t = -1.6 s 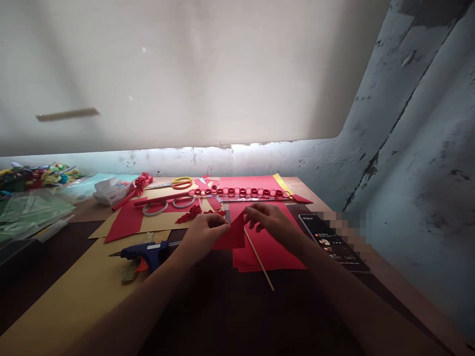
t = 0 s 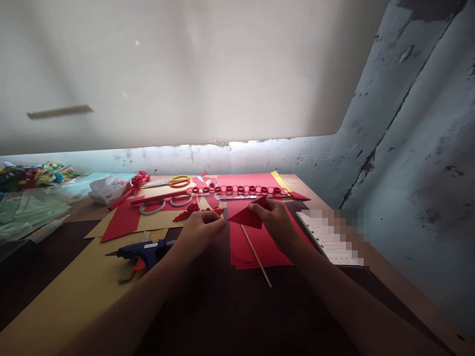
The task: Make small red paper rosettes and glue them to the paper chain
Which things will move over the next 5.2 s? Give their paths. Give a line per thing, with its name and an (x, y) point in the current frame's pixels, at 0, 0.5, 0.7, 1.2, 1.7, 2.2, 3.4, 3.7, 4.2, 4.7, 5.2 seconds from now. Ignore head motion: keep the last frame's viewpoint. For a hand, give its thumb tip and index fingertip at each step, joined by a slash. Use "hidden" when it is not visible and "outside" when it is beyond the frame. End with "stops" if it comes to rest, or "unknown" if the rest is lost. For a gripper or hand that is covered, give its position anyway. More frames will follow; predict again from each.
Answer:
small folded red paper piece: (250, 215) (238, 226) (237, 231) (235, 237) (232, 239) (228, 240) (227, 221) (227, 221) (224, 214) (230, 213) (235, 218)
left hand: (224, 224)/(221, 231) (234, 222)/(235, 227) (235, 224)/(236, 230) (234, 226)/(232, 233) (235, 225)/(234, 231) (232, 226)/(232, 233) (237, 231)/(234, 214) (239, 227)/(234, 214) (223, 208)/(229, 210) (220, 208)/(218, 217) (231, 236)/(239, 214)
right hand: (249, 203)/(252, 211) (232, 219)/(234, 224) (234, 220)/(234, 224) (234, 223)/(233, 226) (237, 222)/(236, 226) (238, 222)/(237, 225) (347, 245)/(340, 247) (344, 235)/(337, 238) (232, 201)/(230, 213) (239, 212)/(239, 212) (242, 212)/(243, 215)

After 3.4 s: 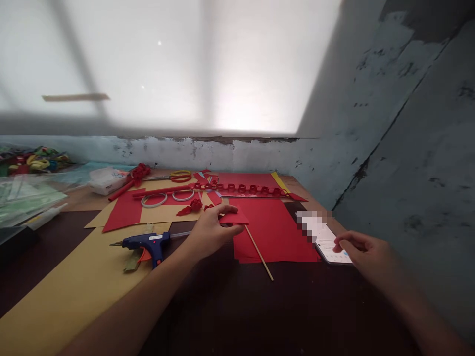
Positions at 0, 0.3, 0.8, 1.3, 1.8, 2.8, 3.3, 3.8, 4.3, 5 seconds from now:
left hand: (244, 227)/(240, 211) (246, 223)/(240, 211) (231, 204)/(235, 206) (228, 204)/(224, 213) (237, 232)/(245, 212) (239, 213)/(243, 202) (240, 213)/(243, 203) (242, 219)/(245, 213) (240, 217)/(237, 214) (239, 218)/(232, 211)
right hand: (344, 244)/(337, 246) (342, 235)/(335, 237) (239, 198)/(236, 209) (245, 209)/(245, 209) (249, 210)/(249, 213) (243, 207)/(237, 208) (244, 207)/(240, 210) (244, 214)/(243, 221) (244, 211)/(243, 219) (245, 210)/(244, 218)

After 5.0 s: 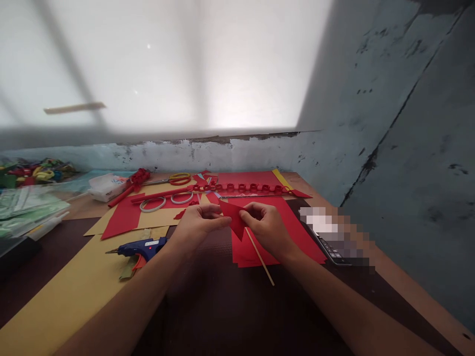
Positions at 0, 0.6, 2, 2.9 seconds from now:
left hand: (234, 219)/(228, 211) (233, 215)/(229, 216) (225, 205)/(224, 207) (217, 198)/(218, 200)

